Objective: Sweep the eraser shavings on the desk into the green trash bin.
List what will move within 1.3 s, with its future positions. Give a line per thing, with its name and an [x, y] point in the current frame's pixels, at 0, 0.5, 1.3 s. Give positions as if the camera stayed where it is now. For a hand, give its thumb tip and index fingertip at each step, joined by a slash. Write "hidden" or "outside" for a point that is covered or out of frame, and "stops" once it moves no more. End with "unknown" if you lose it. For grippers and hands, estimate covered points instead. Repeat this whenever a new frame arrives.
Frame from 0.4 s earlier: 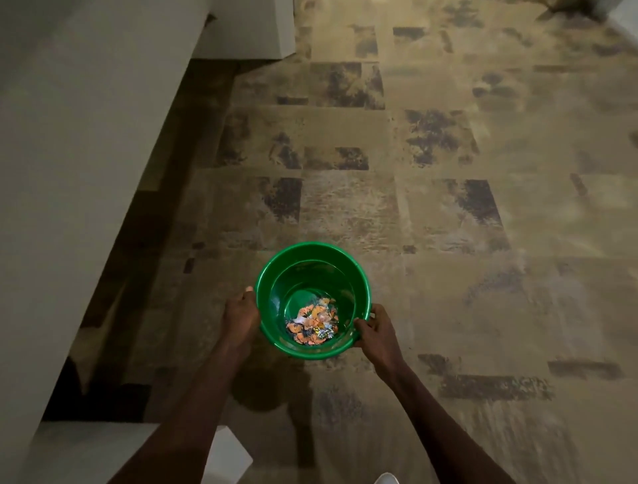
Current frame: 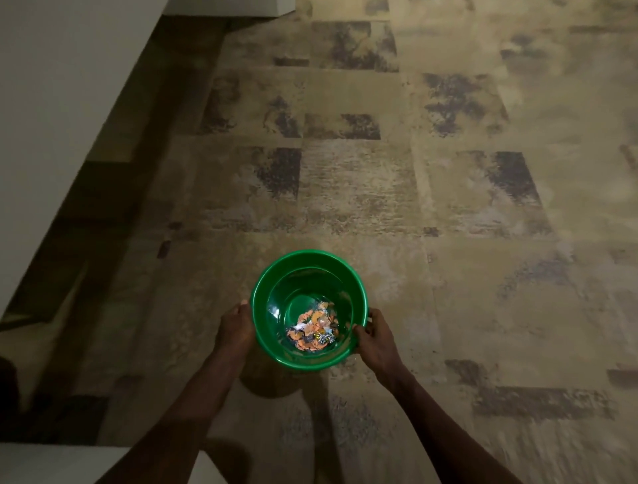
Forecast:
left hand: [244, 297]/[259, 312] [260, 299]/[270, 308] [267, 309]/[268, 315]
right hand: [355, 326]/[355, 314] [341, 319]/[342, 310] [334, 317]/[343, 313]

